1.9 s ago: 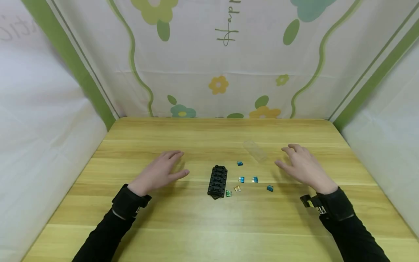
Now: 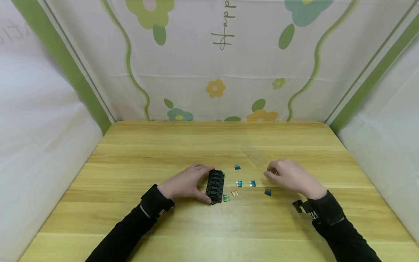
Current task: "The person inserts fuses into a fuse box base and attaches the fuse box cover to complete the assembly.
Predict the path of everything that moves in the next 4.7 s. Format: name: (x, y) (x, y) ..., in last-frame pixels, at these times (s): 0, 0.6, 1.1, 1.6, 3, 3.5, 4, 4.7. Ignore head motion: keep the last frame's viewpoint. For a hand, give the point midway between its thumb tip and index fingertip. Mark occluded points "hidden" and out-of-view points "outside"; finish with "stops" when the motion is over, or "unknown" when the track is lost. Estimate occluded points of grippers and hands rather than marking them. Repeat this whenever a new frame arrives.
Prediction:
right hand: (267, 175) (268, 182) (269, 189) (270, 193) (271, 198) stops

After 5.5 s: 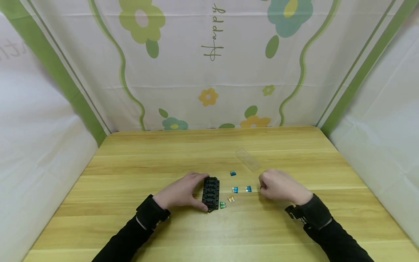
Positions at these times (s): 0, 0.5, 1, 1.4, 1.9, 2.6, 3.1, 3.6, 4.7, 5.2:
blue blade fuse: (261, 188) (258, 185) (256, 182) (255, 181) (252, 180) (240, 178) (226, 175) (215, 175) (210, 177) (209, 178)
right hand: (266, 191) (262, 188) (256, 184) (255, 182) (253, 182) (240, 180) (226, 177) (215, 176) (209, 178) (209, 179)

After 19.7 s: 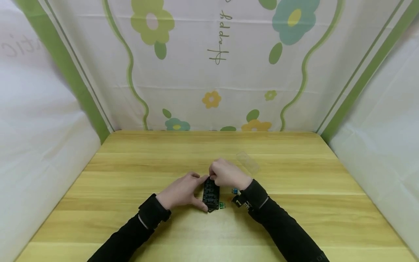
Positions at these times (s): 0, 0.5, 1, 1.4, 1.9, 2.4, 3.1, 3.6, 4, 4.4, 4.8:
right hand: (214, 178) (215, 178) (215, 178) (225, 176) (232, 176) (230, 181) (226, 193) (225, 202) (223, 211) stops

